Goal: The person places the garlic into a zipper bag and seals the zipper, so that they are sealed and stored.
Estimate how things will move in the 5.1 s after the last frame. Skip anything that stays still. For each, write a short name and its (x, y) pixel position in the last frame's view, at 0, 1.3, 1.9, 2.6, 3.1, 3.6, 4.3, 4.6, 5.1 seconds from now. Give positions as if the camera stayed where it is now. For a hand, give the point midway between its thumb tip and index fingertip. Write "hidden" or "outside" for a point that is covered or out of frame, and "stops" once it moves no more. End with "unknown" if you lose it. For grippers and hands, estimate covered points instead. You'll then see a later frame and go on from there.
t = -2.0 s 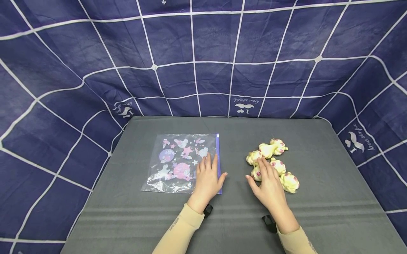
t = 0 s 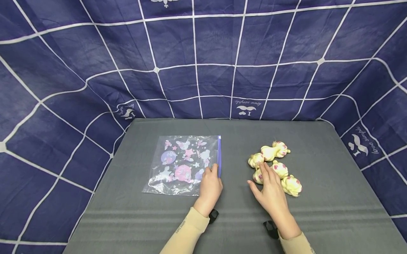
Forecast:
garlic bulb: (259, 176) (257, 180) (248, 173) (230, 159) (223, 156) (217, 156) (213, 155) (212, 155) (209, 154)
left hand: (215, 175) (213, 179) (211, 176) (209, 174) (209, 173) (209, 172) (206, 172) stops
right hand: (255, 175) (257, 182) (247, 174) (227, 159) (219, 157) (213, 155) (211, 157) (208, 157) (205, 156)

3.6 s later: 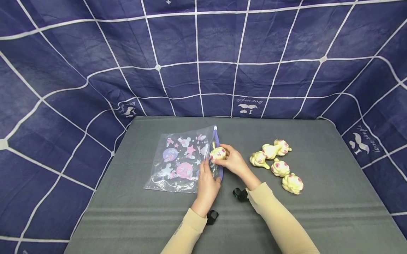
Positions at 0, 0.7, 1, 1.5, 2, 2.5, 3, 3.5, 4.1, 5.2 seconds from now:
garlic bulb: (218, 154) (215, 154) (214, 153) (210, 152) (209, 151) stops
right hand: (214, 154) (212, 155) (210, 155) (207, 154) (204, 154) (204, 152) (237, 145) (271, 153) (297, 175) (291, 182)

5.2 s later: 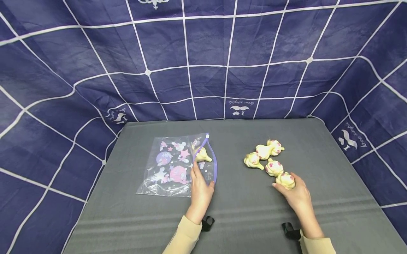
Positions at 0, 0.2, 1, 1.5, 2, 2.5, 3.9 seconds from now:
garlic bulb: (286, 181) (285, 181) (292, 178) (271, 160) (245, 150) (226, 155) (212, 169)
right hand: (284, 181) (285, 182) (293, 177) (269, 159) (241, 150) (221, 155) (206, 169)

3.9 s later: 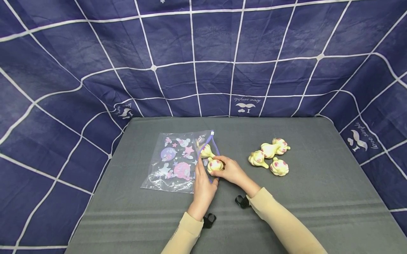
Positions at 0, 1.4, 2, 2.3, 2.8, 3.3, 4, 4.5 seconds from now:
garlic bulb: (216, 167) (206, 154) stops
right hand: (210, 166) (201, 154) (213, 152) (228, 149) (261, 149) (284, 157) (283, 165) (280, 165)

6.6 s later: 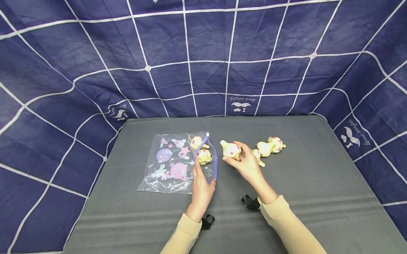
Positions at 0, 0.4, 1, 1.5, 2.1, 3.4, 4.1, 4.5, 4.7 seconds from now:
garlic bulb: (232, 150) (218, 160) (217, 164) (216, 164) (213, 158) (202, 151) stops
right hand: (228, 151) (213, 161) (212, 165) (211, 165) (208, 159) (200, 153) (201, 153) (212, 150) (223, 149)

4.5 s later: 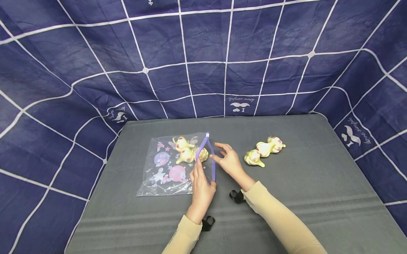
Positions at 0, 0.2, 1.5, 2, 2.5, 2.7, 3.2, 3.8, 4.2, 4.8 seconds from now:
garlic bulb: (275, 145) (275, 145) (275, 145) (275, 145) (275, 144) (275, 144) (279, 145) (270, 137) (244, 142) (215, 156)
right hand: (211, 151) (222, 150) (284, 143) (277, 144) (274, 145) (274, 145) (279, 146) (271, 137) (244, 143) (212, 158)

